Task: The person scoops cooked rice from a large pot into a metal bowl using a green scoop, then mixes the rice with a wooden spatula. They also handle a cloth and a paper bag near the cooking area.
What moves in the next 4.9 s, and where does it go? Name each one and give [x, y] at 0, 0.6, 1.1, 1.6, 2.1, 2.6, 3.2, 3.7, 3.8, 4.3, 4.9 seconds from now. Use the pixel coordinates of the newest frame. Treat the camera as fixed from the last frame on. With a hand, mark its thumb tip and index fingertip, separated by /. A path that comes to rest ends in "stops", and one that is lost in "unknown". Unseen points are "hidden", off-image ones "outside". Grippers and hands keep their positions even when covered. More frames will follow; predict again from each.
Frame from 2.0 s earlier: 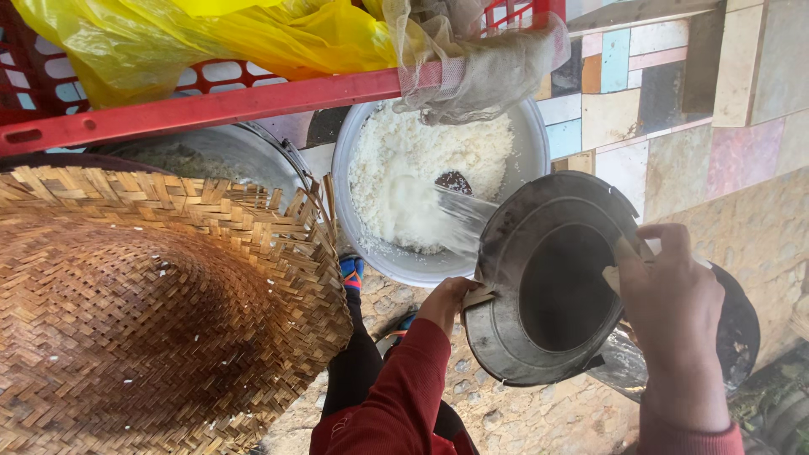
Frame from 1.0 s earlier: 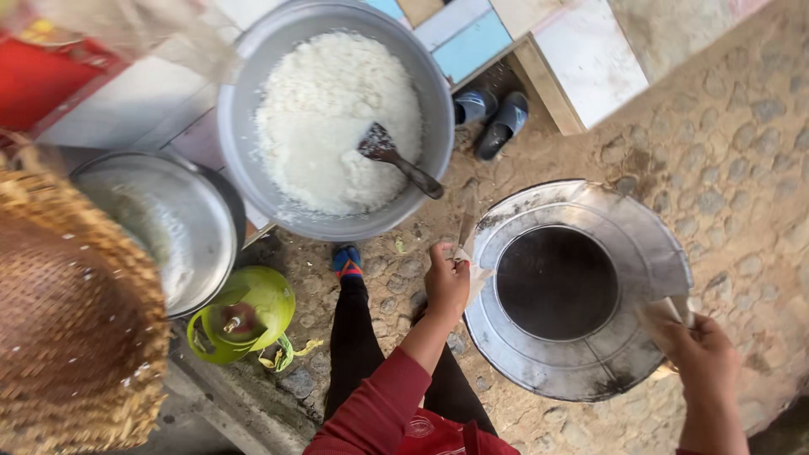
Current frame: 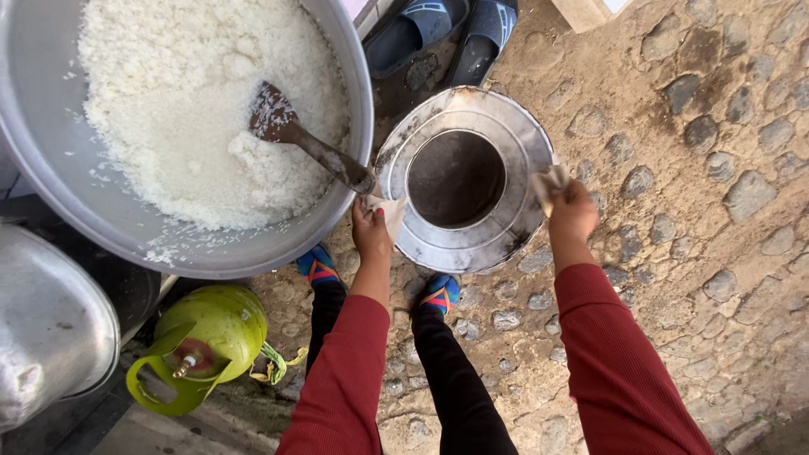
metal steamer pot with wide rim: [463, 179] [439, 193] stops
crumpled brown paper: [386, 212] [284, 291] [230, 317] [216, 298] [216, 292] [186, 287] [220, 290] [223, 292] [218, 299] [189, 302] [182, 303]
folded brown paper: [549, 187] [321, 303] [263, 343] [248, 319] [247, 317] [218, 308] [255, 310] [258, 314] [255, 323] [226, 321] [223, 322]
dark wooden spatula: [307, 139] [307, 139] [286, 96] [304, 92] [363, 153] [229, 51] [251, 156] [258, 162] [290, 131] [230, 152] [248, 76]
left hand: [380, 211]/[361, 195] [281, 308]/[252, 288] [205, 328]/[184, 305] [193, 307]/[188, 286] [192, 302]/[181, 280] [163, 292]/[157, 267] [200, 297]/[188, 277] [207, 310]/[193, 283] [203, 314]/[191, 286] [175, 314]/[170, 289] [168, 320]/[163, 300]
right hand: [555, 191]/[561, 183] [335, 298]/[325, 286] [308, 144]/[313, 121] [297, 133]/[300, 98] [342, 193]/[363, 170] [223, 110]/[240, 88] [254, 181]/[272, 180] [262, 179]/[284, 172] [294, 154]/[317, 150] [242, 167]/[248, 156] [251, 93]/[259, 72]

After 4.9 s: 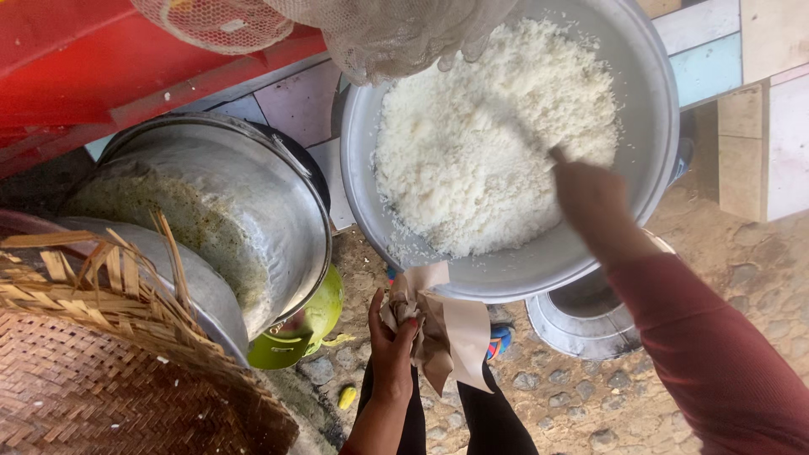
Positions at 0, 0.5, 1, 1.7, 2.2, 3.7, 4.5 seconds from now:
crumpled brown paper: [415, 303] [403, 297] [405, 299] [446, 371] outside outside hidden
folded brown paper: [458, 339] [450, 334] [451, 337] [513, 386] outside outside hidden
dark wooden spatula: [525, 133] [594, 189] [441, 214] [529, 225] [529, 225] hidden hidden
left hand: [410, 317]/[382, 287] [400, 320]/[369, 295] [402, 319]/[370, 295] [455, 385]/[409, 342] outside outside outside
right hand: [561, 170]/[564, 151] [588, 236]/[595, 228] [464, 255]/[475, 252] [561, 386]/[539, 350] outside outside outside

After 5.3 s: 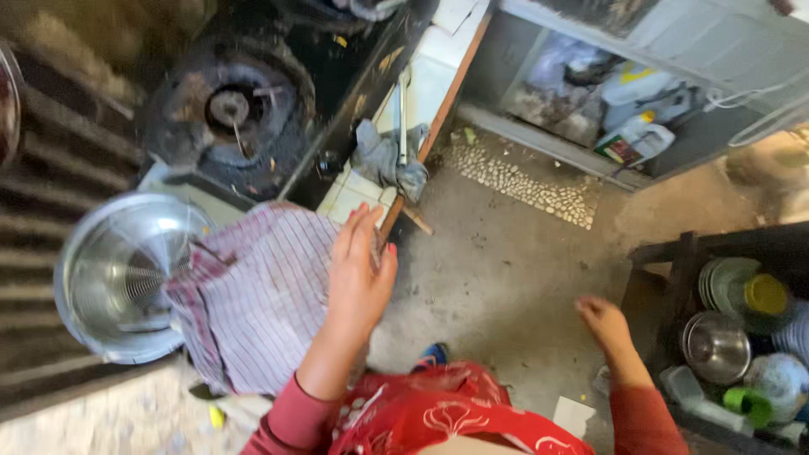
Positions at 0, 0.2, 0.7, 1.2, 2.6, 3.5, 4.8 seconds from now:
metal tongs: [403, 120] [403, 120] [403, 120] [421, 94] [424, 69] stops
gray rag: [386, 159] [386, 159] [386, 159] [386, 159] [389, 33] [395, 68] [299, 188]
black wok with oil: [360, 6] [360, 6] [360, 6] [360, 6] outside [270, 30] [210, 79]
left hand: [387, 248]/[375, 209] [395, 233]/[380, 199] [423, 149]/[396, 109] [398, 155]/[362, 136] [411, 101]/[380, 72] [396, 126]/[361, 106] [350, 201]/[299, 203]
right hand: [570, 296]/[574, 289] [515, 230]/[514, 219] [419, 163]/[410, 141] [419, 132]/[419, 124] [390, 14]/[385, 17] [399, 46]/[387, 45] [292, 170]/[280, 168]

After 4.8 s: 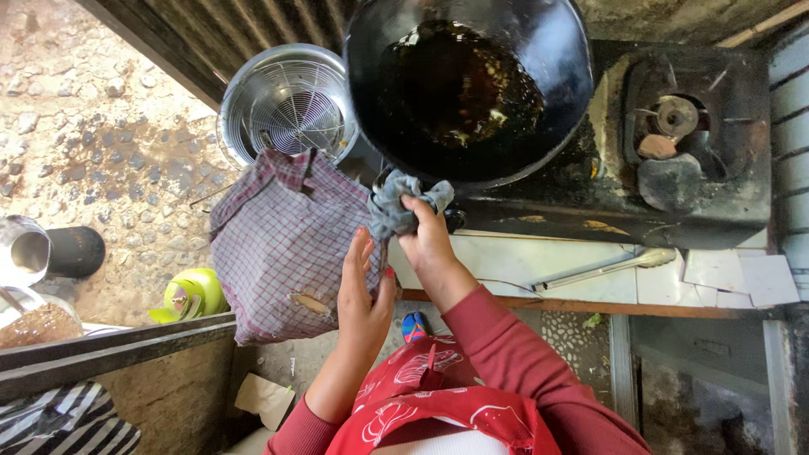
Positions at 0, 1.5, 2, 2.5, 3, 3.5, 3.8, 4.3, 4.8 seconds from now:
gray rag: [404, 205] [414, 215] [509, 261] stops
black wok with oil: [466, 78] [472, 94] stops
black stove knob: [453, 218] [453, 218] [453, 218] [456, 217] [461, 219] [467, 215] [471, 206] [476, 192] [481, 196]
left hand: [387, 277]/[360, 233] [392, 268]/[367, 226] [421, 273]/[410, 231] [365, 290]/[350, 251] [350, 290]/[337, 252] [344, 337]/[330, 301] [386, 340]/[363, 298] [396, 357]/[381, 318] [376, 362]/[364, 327]
right hand: [407, 199]/[407, 185] [417, 213]/[415, 198] [491, 259]/[506, 248] [454, 229]/[464, 229] [465, 221]/[472, 238] [468, 211]/[476, 218] [479, 203]/[490, 213] [485, 197]/[504, 201] [484, 198]/[507, 202]

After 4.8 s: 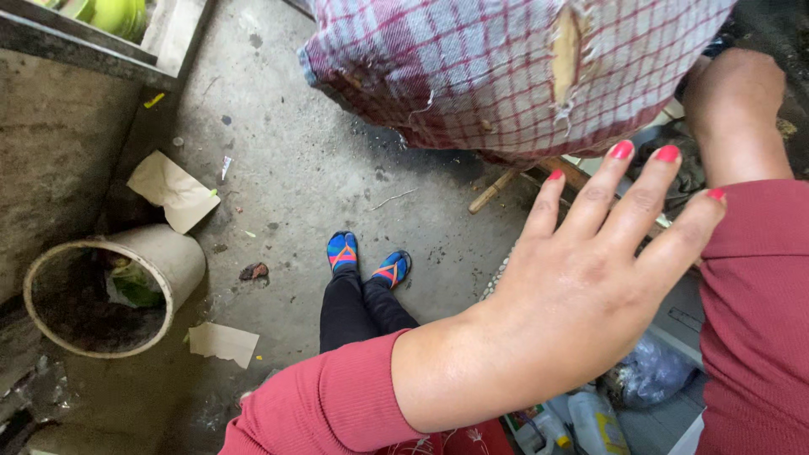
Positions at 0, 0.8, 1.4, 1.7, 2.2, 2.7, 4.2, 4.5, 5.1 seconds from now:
metal tongs: [763, 236] [763, 236] [763, 236] [763, 236] [763, 236] [763, 236] [750, 261] outside [750, 233]
red and white checkered cloth: [512, 70] [512, 70] [512, 70] outside outside hidden hidden hidden hidden
left hand: [655, 267]/[715, 192] [712, 429]/outside [401, 100]/outside [355, 61]/outside [300, 29]/outside unknown
right hand: [699, 62]/[722, 87] [746, 284]/[781, 242] [610, 164]/[614, 121] [603, 161]/[590, 141] [744, 149]/[734, 123] unknown

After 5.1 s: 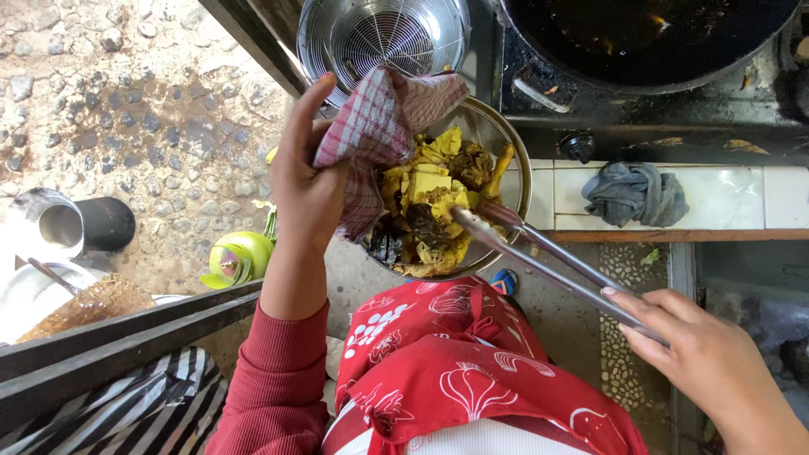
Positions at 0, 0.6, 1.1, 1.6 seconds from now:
metal tongs: [562, 269] [577, 287] [569, 251] [556, 254]
right hand: [624, 336]/[613, 291] [646, 353]/[630, 305] [625, 314]/[634, 280] [618, 317]/[626, 287]

